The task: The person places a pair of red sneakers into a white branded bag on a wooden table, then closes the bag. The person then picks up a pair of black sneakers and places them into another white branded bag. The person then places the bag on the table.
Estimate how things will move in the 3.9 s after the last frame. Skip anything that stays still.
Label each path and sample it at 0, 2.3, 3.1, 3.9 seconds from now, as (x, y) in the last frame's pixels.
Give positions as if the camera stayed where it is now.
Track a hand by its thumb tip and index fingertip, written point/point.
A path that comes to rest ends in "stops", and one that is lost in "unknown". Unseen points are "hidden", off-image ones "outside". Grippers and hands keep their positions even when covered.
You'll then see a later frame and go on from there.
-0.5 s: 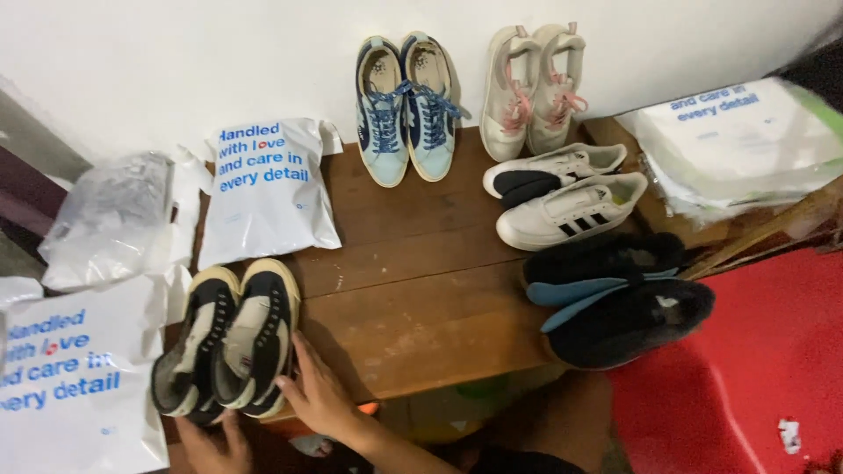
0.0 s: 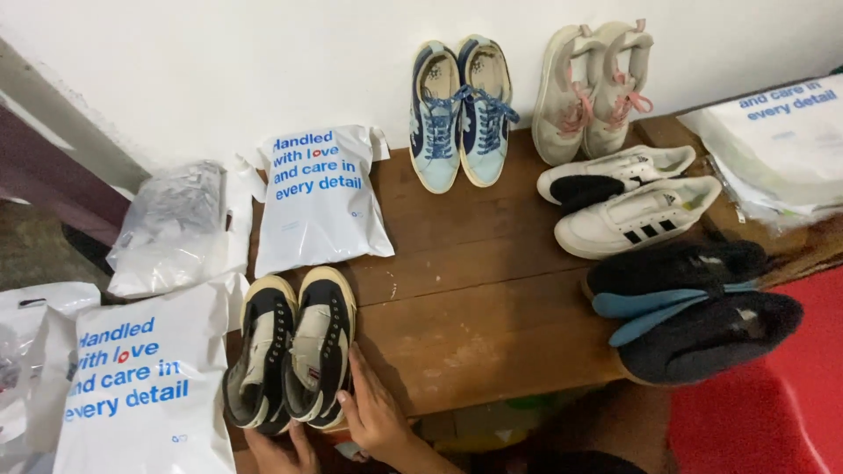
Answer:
pair of black sneakers with blue insoles: (690, 311) (690, 311) (672, 313) (683, 309)
left hand: (292, 418)/(249, 406) (385, 446)/(380, 429) (428, 355)/(425, 336) (426, 355)/(427, 337)
right hand: (343, 393)/(351, 351) (388, 412)/(374, 380) (736, 310)/(693, 265) (737, 314)/(706, 271)

